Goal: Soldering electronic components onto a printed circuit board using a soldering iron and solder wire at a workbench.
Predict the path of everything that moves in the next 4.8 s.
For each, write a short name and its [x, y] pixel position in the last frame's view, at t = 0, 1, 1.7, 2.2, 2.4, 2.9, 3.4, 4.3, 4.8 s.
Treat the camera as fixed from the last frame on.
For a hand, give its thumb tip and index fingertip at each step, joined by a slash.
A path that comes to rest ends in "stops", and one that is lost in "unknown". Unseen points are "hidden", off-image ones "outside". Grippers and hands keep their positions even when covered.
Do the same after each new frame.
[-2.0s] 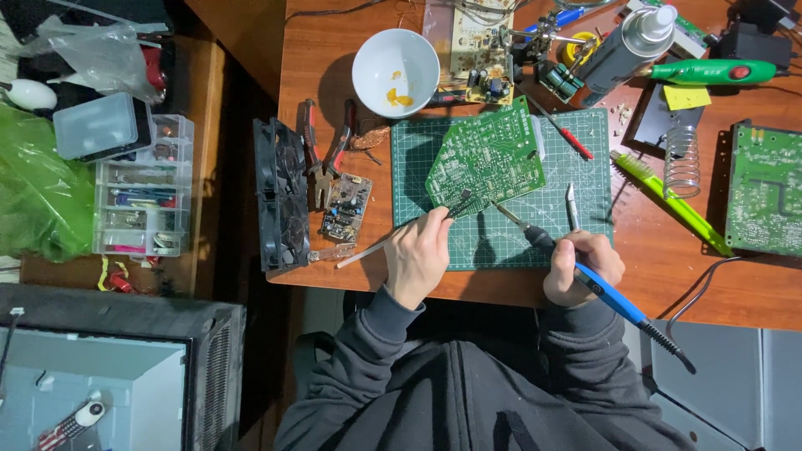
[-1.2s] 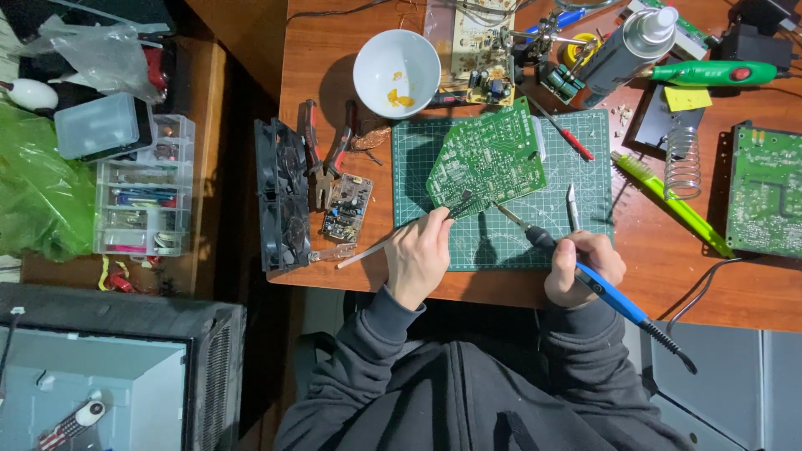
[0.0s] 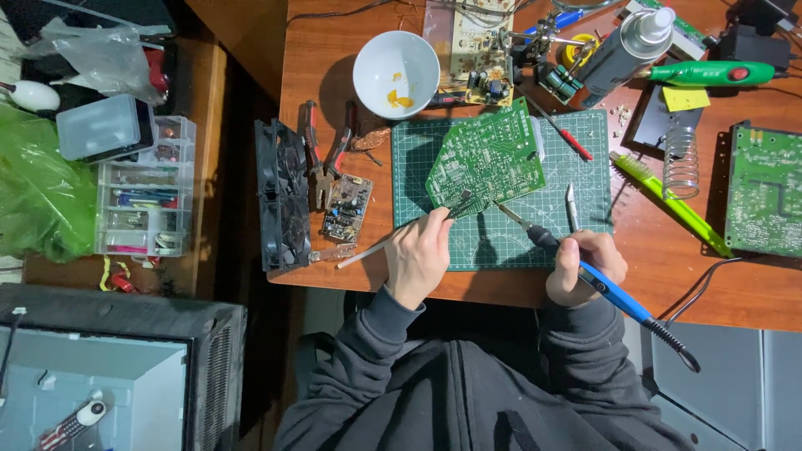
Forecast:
blue soldering iron: [591, 276] [587, 276] [590, 276] [592, 277] [592, 278] [592, 279] [591, 280] [596, 284] [599, 261]

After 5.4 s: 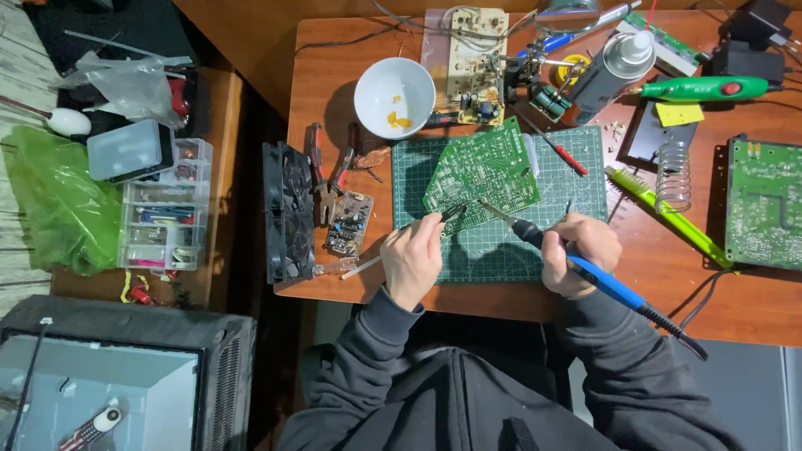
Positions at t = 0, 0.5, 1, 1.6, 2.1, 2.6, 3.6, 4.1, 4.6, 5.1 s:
silver craft knife: [568, 208] [586, 211] stops

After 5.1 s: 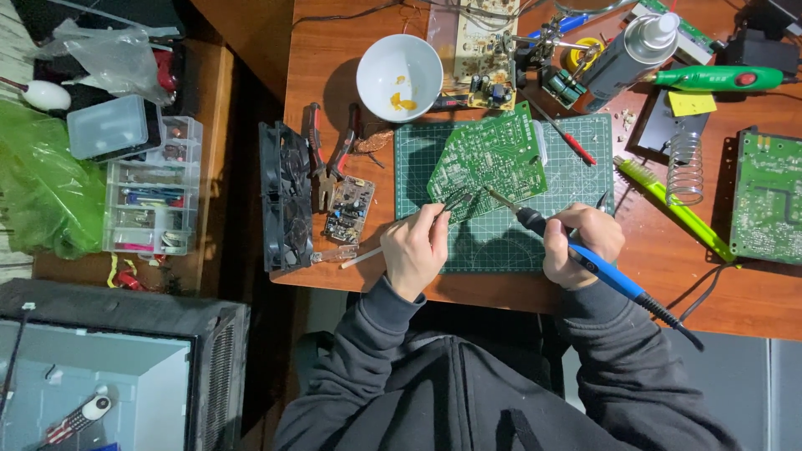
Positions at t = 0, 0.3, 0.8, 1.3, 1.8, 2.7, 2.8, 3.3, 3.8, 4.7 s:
silver craft knife: [601, 202] [607, 205] [620, 211] stops

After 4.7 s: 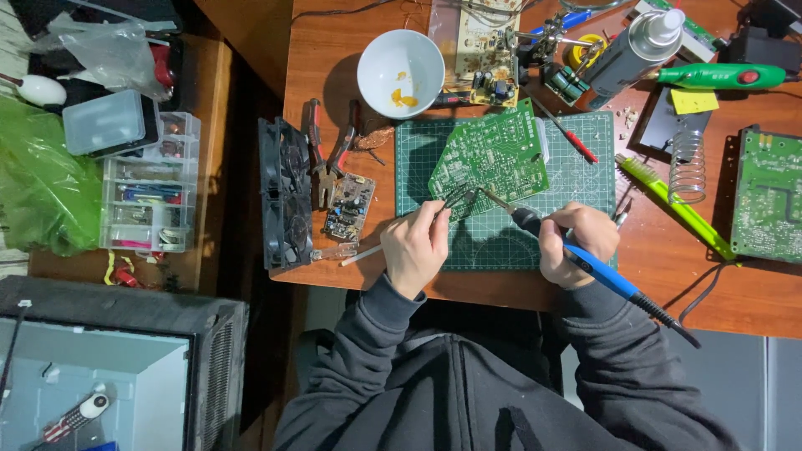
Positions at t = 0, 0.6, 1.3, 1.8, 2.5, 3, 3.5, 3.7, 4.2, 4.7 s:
blue soldering iron: [576, 256] [577, 255] [579, 256] [583, 256] [586, 258] [600, 271] [594, 287] [586, 288] stops
black tweezers: [454, 199] [453, 199] [453, 200] [453, 200] [451, 197] [450, 210] [449, 221] [455, 221] stops
left hand: [447, 210]/[444, 210] [447, 210]/[444, 210] [448, 211]/[444, 210] [447, 211]/[443, 210] [444, 207]/[443, 207] [442, 219]/[443, 213] [450, 224]/[439, 234] [454, 227]/[434, 243] [457, 228]/[427, 253] [455, 226]/[425, 252]
right hand: [548, 217]/[546, 229] [550, 218]/[547, 228] [552, 218]/[548, 227] [554, 217]/[551, 228] [559, 220]/[553, 232] [577, 227]/[566, 237] [576, 245]/[566, 250] [566, 247]/[557, 254] stops

